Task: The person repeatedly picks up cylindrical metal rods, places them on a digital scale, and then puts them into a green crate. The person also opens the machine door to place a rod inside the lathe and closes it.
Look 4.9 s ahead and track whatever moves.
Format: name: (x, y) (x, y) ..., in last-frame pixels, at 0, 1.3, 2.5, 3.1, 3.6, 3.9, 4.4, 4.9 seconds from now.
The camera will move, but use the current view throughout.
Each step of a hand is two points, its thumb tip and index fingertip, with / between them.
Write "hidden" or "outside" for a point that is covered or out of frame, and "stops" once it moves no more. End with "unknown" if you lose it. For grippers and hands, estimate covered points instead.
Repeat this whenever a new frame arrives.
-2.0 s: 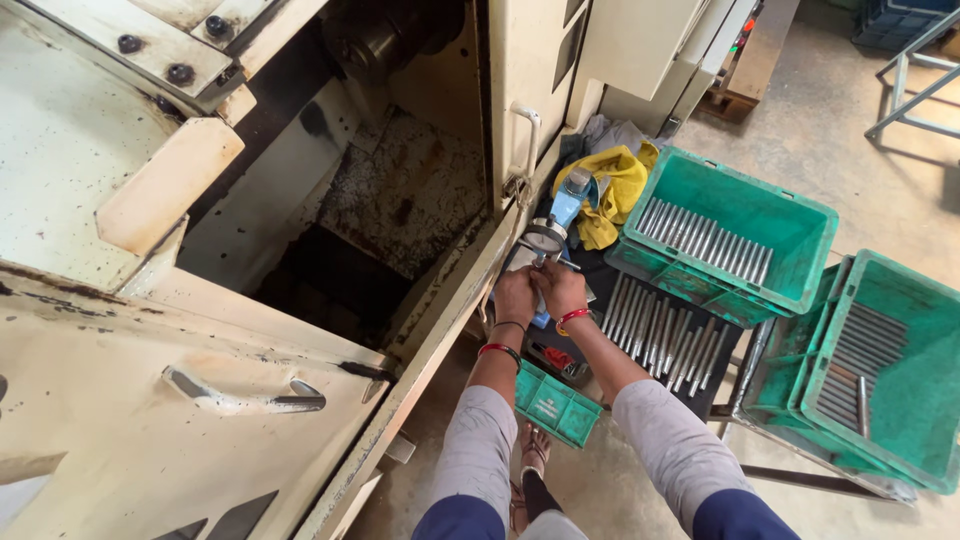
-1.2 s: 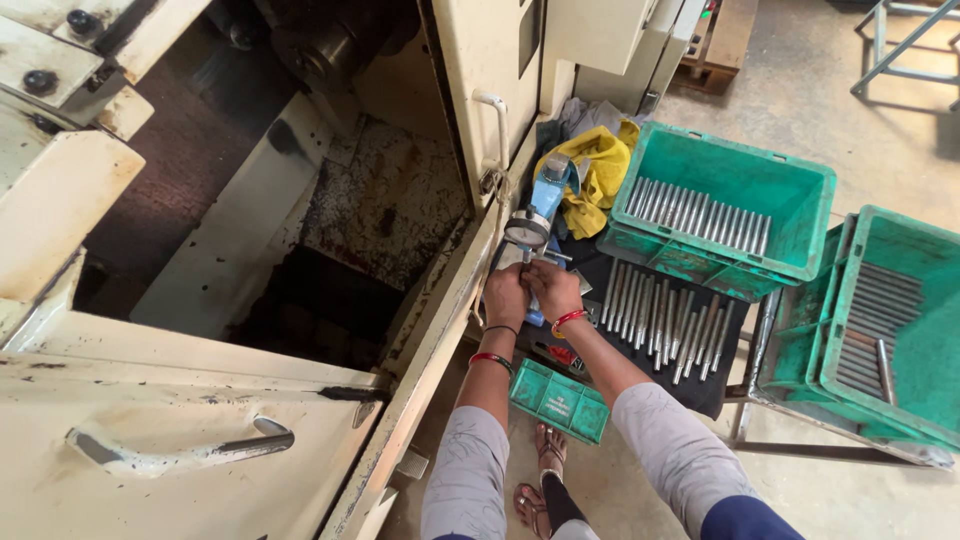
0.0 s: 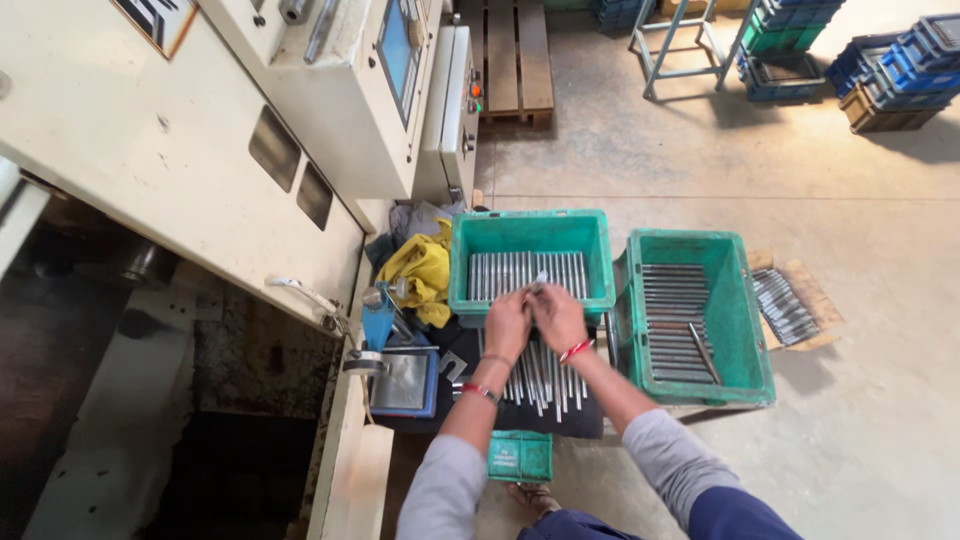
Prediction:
cylindrical steel rod: hidden hidden (549, 356) (529, 328) (459, 367) (416, 491) outside outside
left hand: (531, 297)/(532, 286) (533, 297)/(530, 289) outside/(460, 530) (471, 517)/(467, 509) (463, 505)/(462, 502) (452, 529)/(451, 520) outside outside
right hand: (530, 297)/(536, 292) (520, 259)/(512, 237) (539, 365)/(543, 350) (507, 320)/(518, 316) (440, 365)/(461, 384) (397, 507)/(412, 515) outside outside

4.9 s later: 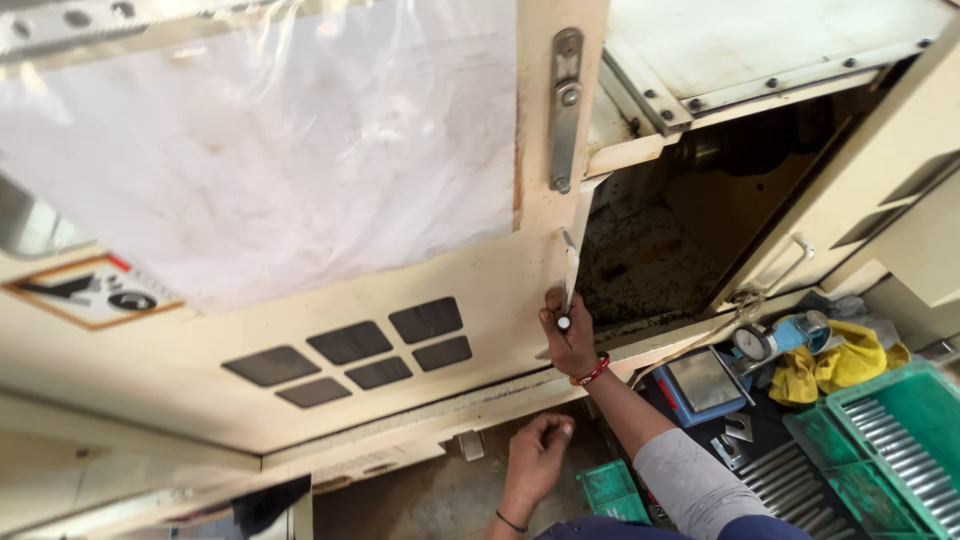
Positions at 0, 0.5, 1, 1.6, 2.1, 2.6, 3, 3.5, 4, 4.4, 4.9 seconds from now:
left hand: (566, 428)/(568, 424) (585, 373)/(573, 340) (611, 334)/(595, 331) (575, 308)/(574, 307) (562, 295)/(580, 301) stops
right hand: (545, 313)/(551, 306) (546, 310)/(553, 304) (579, 299)/(557, 294) (569, 312)/(553, 314) (564, 304)/(550, 312) stops

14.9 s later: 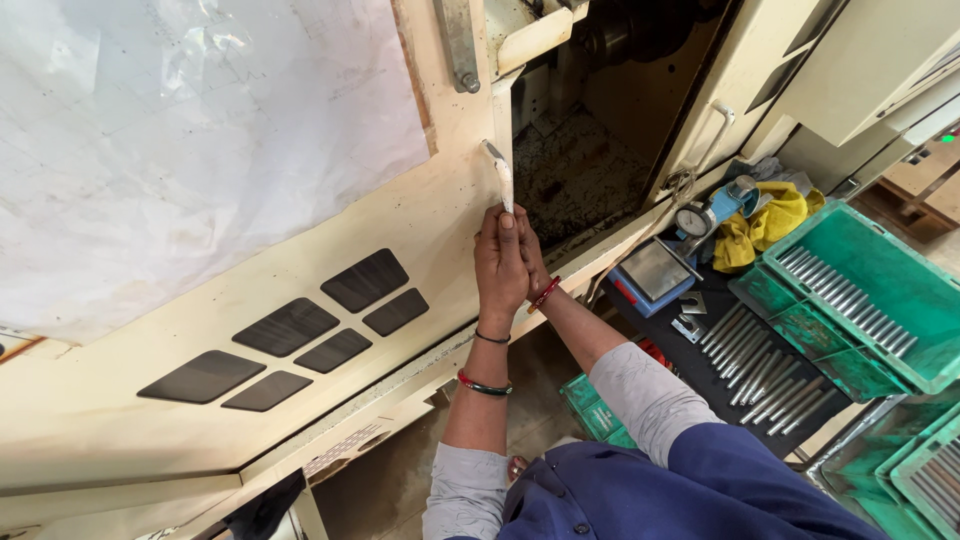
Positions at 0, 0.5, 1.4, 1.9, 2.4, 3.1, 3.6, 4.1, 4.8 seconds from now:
cylindrical steel rod: hidden hidden hidden (422, 292) (342, 289) (301, 244) (271, 211) (257, 211) (259, 214)
cylindrical steel rod: hidden hidden hidden hidden (279, 218) (300, 216) (315, 232) (295, 260) (307, 273)
cream sliding lathe door with windows: (252, 247) (252, 247) (233, 241) (147, 309) outside outside outside outside outside
left hand: (508, 215)/(524, 215) (508, 214)/(525, 213) (495, 189)/(510, 215) (362, 292)/(392, 296) (196, 400)/(238, 404) (160, 444)/(199, 441) (148, 449)/(189, 447) (154, 449)/(192, 447) (151, 459)/(190, 454)
right hand: (501, 226)/(493, 219) (502, 224)/(492, 216) (501, 245)/(491, 232) (411, 305)/(404, 306) (353, 253)/(368, 242) (291, 200)/(310, 201) (301, 199)/(320, 186) (269, 220)/(288, 196) (285, 242)/(297, 210)

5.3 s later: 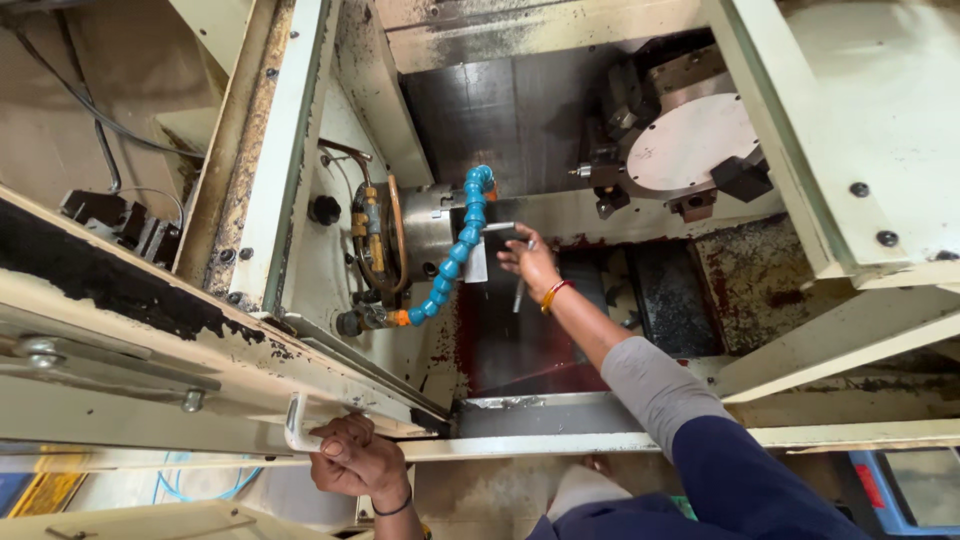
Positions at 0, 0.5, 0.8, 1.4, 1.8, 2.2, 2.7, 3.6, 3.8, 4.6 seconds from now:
cylindrical steel rod: (522, 285) (549, 226) (543, 240) (530, 317) (482, 502) outside outside (762, 530) outside outside
cream sliding lathe door with windows: (142, 360) (142, 360) (142, 360) (120, 324) (250, 302) (403, 302) (473, 265) (490, 279) (498, 274) (562, 287)
left hand: (330, 447)/(354, 450) (339, 444)/(361, 434) (341, 440)/(362, 437) (330, 413)/(357, 413) (355, 352)/(359, 342) (469, 326)/(456, 307) (633, 319)/(623, 303) (838, 369)/(812, 346) (846, 372)/(818, 349) outside
right hand: (510, 243)/(514, 226) (574, 161)/(573, 175) (535, 174)/(535, 176) (499, 323)/(504, 322) (469, 524)/(466, 514) outside outside (772, 470)/(775, 487) (839, 534)/outside outside

